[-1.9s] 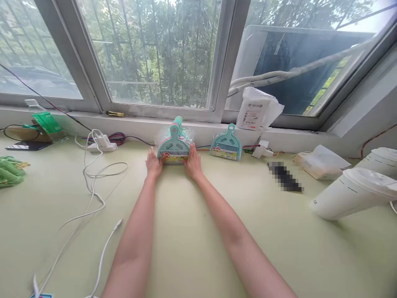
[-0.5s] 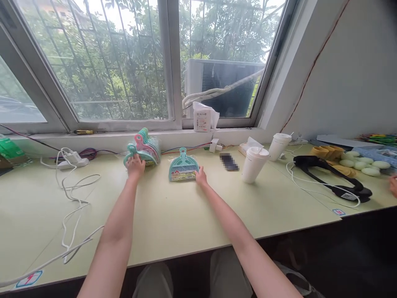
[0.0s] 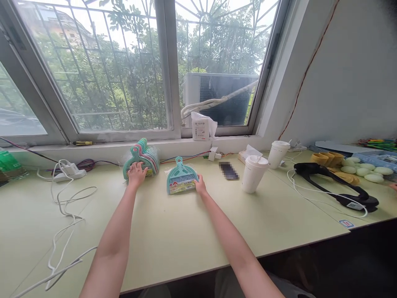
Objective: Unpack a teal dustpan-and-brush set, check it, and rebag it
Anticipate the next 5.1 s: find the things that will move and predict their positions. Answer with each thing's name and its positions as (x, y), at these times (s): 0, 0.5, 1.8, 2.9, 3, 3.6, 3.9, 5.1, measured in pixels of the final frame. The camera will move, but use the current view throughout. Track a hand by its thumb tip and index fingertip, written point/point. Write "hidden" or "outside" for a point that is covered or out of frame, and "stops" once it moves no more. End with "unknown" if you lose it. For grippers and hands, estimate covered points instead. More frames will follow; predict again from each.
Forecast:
teal dustpan: (182, 178) (175, 186) (176, 190) (183, 182) (178, 186) (173, 190) (170, 189) (180, 193)
small teal brush: (181, 175) (173, 183) (172, 188) (180, 180) (176, 185) (172, 188) (169, 187) hidden
colorful paper label: (182, 187) (177, 197) (181, 195) (188, 187) (184, 192) (195, 186) (200, 186) hidden
clear plastic bag: (182, 180) (175, 188) (177, 194) (116, 205) stops
left hand: (146, 168)/(142, 164) (167, 193)/(169, 190) (163, 187)/(172, 189) (164, 184)/(166, 181) (167, 184)/(170, 187) (161, 184)/(166, 186) (157, 185)/(161, 189) (168, 190)/(170, 193)
right hand: (195, 181)/(195, 177) (191, 187)/(192, 183) (187, 188)/(189, 184) (193, 185)/(196, 181) (185, 191)/(186, 189) (203, 183)/(204, 176) (195, 192)/(191, 188) unknown

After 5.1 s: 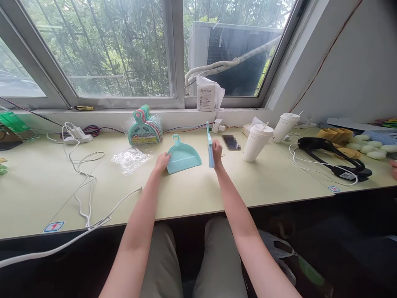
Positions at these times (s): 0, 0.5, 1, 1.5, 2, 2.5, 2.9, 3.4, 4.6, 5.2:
teal dustpan: (182, 157) (172, 164) (173, 165) (178, 160) (199, 164) (198, 164) (198, 163) (198, 164) (168, 153) (175, 154)
small teal brush: hidden (200, 160) (202, 165) (208, 160) (197, 162) (195, 162) (196, 161) (196, 161) (167, 151) (173, 153)
colorful paper label: hidden (216, 151) (216, 151) (216, 151) (216, 151) (216, 151) (216, 151) (216, 151) (192, 162) (194, 167)
left hand: (172, 154)/(173, 157) (159, 155)/(161, 155) (161, 157)/(161, 159) (166, 159)/(165, 161) (181, 162)/(184, 154) (180, 161)/(186, 161) (179, 163)/(184, 163) (179, 163)/(184, 165) (163, 153)/(163, 153) (169, 153)/(169, 153)

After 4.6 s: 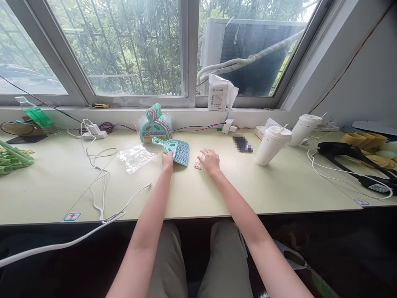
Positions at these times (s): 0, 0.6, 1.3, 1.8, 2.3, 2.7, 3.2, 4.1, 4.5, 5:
teal dustpan: (177, 151) (184, 153) (195, 151) (194, 149) (193, 147) (195, 146) (195, 148) (196, 153) stops
small teal brush: (176, 150) (182, 151) (193, 149) (192, 148) (191, 145) (192, 145) (191, 146) (193, 152) stops
colorful paper label: (201, 162) (203, 168) (206, 149) (201, 156) (200, 152) (201, 151) (201, 152) stops
clear plastic bag: (136, 157) (136, 157) (136, 157) (136, 157) (136, 157) (136, 157) (136, 157) (158, 158) (157, 160) (162, 154)
left hand: (173, 152)/(172, 151) (178, 152)/(178, 152) (188, 149)/(189, 150) (197, 158)/(193, 148) (194, 156)/(191, 147) (194, 156)/(193, 145) (194, 157)/(192, 149) (174, 159)/(171, 151) (169, 161)/(171, 156) (173, 156)/(176, 145)
right hand: (200, 156)/(201, 153) (200, 161)/(201, 155) (207, 145)/(208, 136) (201, 151)/(203, 142) (202, 148)/(201, 146) (204, 147)/(203, 147) (201, 151)/(202, 149) (202, 154)/(203, 152) (200, 156)/(200, 154) (202, 154)/(203, 151)

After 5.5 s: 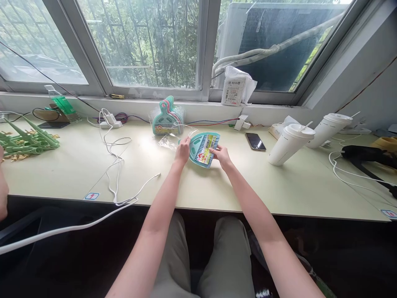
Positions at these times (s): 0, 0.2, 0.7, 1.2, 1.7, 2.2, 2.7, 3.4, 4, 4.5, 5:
teal dustpan: (203, 148) (210, 146) (210, 147) (207, 148) (210, 142) (209, 140) (208, 137) (213, 135) (214, 131) (217, 132) (211, 135)
small teal brush: (200, 147) (207, 145) (207, 146) (204, 146) (208, 139) (207, 137) (206, 135) (211, 133) (212, 128) (215, 129) (209, 132)
colorful paper label: (208, 149) (216, 147) (216, 149) (212, 149) (213, 146) (213, 145) (213, 143) (218, 144) (221, 140) (223, 141) (220, 141)
clear plastic bag: (176, 142) (178, 141) (178, 142) (183, 141) (192, 132) (197, 130) (198, 128) (206, 130) (211, 126) (212, 128) (211, 131)
left hand: (188, 146)/(193, 137) (187, 146)/(193, 136) (192, 152)/(193, 149) (190, 150)/(192, 143) (193, 146)/(201, 134) (196, 140)/(189, 129) (197, 137)/(197, 131) (210, 144)/(209, 135) (208, 142)/(216, 143) (207, 141)/(195, 130) (206, 148)/(213, 142)
right hand: (208, 149)/(210, 146) (214, 147)/(216, 145) (216, 149)/(217, 146) (213, 149)/(214, 147) (213, 145)/(215, 144) (213, 144)/(215, 143) (215, 142)/(217, 142) (218, 141)/(222, 142) (221, 139)/(225, 138) (222, 140)/(226, 140) (216, 143)/(221, 143)

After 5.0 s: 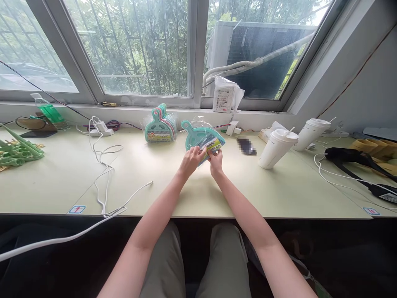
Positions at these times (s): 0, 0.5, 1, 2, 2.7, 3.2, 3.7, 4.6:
teal dustpan: (203, 142) (200, 143) (189, 151) (191, 148) (213, 138) (208, 141) (204, 139) (205, 138)
small teal brush: (201, 139) (197, 140) (185, 149) (188, 147) (212, 136) (206, 138) (203, 136) (203, 136)
colorful paper label: (212, 147) (210, 147) (203, 149) (202, 148) (217, 146) (212, 148) (208, 146) (208, 145)
clear plastic bag: (202, 138) (199, 140) (189, 150) (191, 147) (213, 139) (208, 142) (204, 140) (205, 140)
left hand: (198, 155)/(205, 148) (201, 157)/(208, 148) (197, 154)/(203, 141) (201, 158)/(212, 147) (208, 152)/(211, 150) (205, 152)/(201, 147) (202, 151)/(196, 144) (201, 151)/(198, 143)
right hand: (208, 149)/(213, 149) (206, 149)/(210, 150) (198, 155)/(202, 152) (200, 153)/(202, 150) (217, 146)/(217, 145) (213, 148)/(214, 147) (208, 150)/(211, 145) (213, 145)/(212, 143)

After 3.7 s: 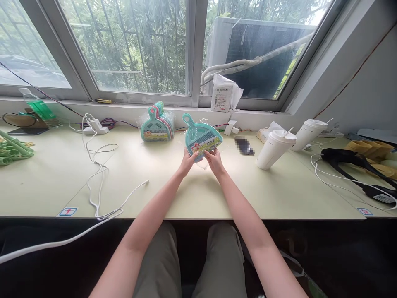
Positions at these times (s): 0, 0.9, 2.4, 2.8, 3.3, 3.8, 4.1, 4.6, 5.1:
teal dustpan: (202, 138) (202, 138) (193, 139) (188, 143) (200, 159) (188, 145) (189, 146) (198, 146) (197, 148)
small teal brush: (200, 136) (200, 135) (192, 137) (187, 141) (200, 155) (187, 143) (188, 144) (197, 144) (196, 145)
colorful paper label: (205, 146) (205, 145) (195, 145) (190, 148) (199, 163) (189, 149) (190, 149) (199, 151) (197, 153)
clear plastic bag: (202, 140) (202, 140) (195, 142) (188, 144) (199, 159) (188, 146) (189, 147) (198, 147) (197, 149)
left hand: (199, 151)/(193, 144) (198, 151)/(195, 142) (188, 150)/(184, 141) (183, 153)/(181, 150) (189, 161)/(190, 154) (182, 153)/(180, 147) (182, 154)/(181, 148) (191, 157)/(190, 150) (191, 160)/(188, 148)
right hand: (205, 150)/(208, 145) (210, 145)/(210, 143) (217, 146)/(215, 149) (205, 152)/(203, 148) (215, 146)/(216, 149) (199, 160)/(201, 147) (205, 152)/(202, 150) (211, 148)/(209, 148) unknown

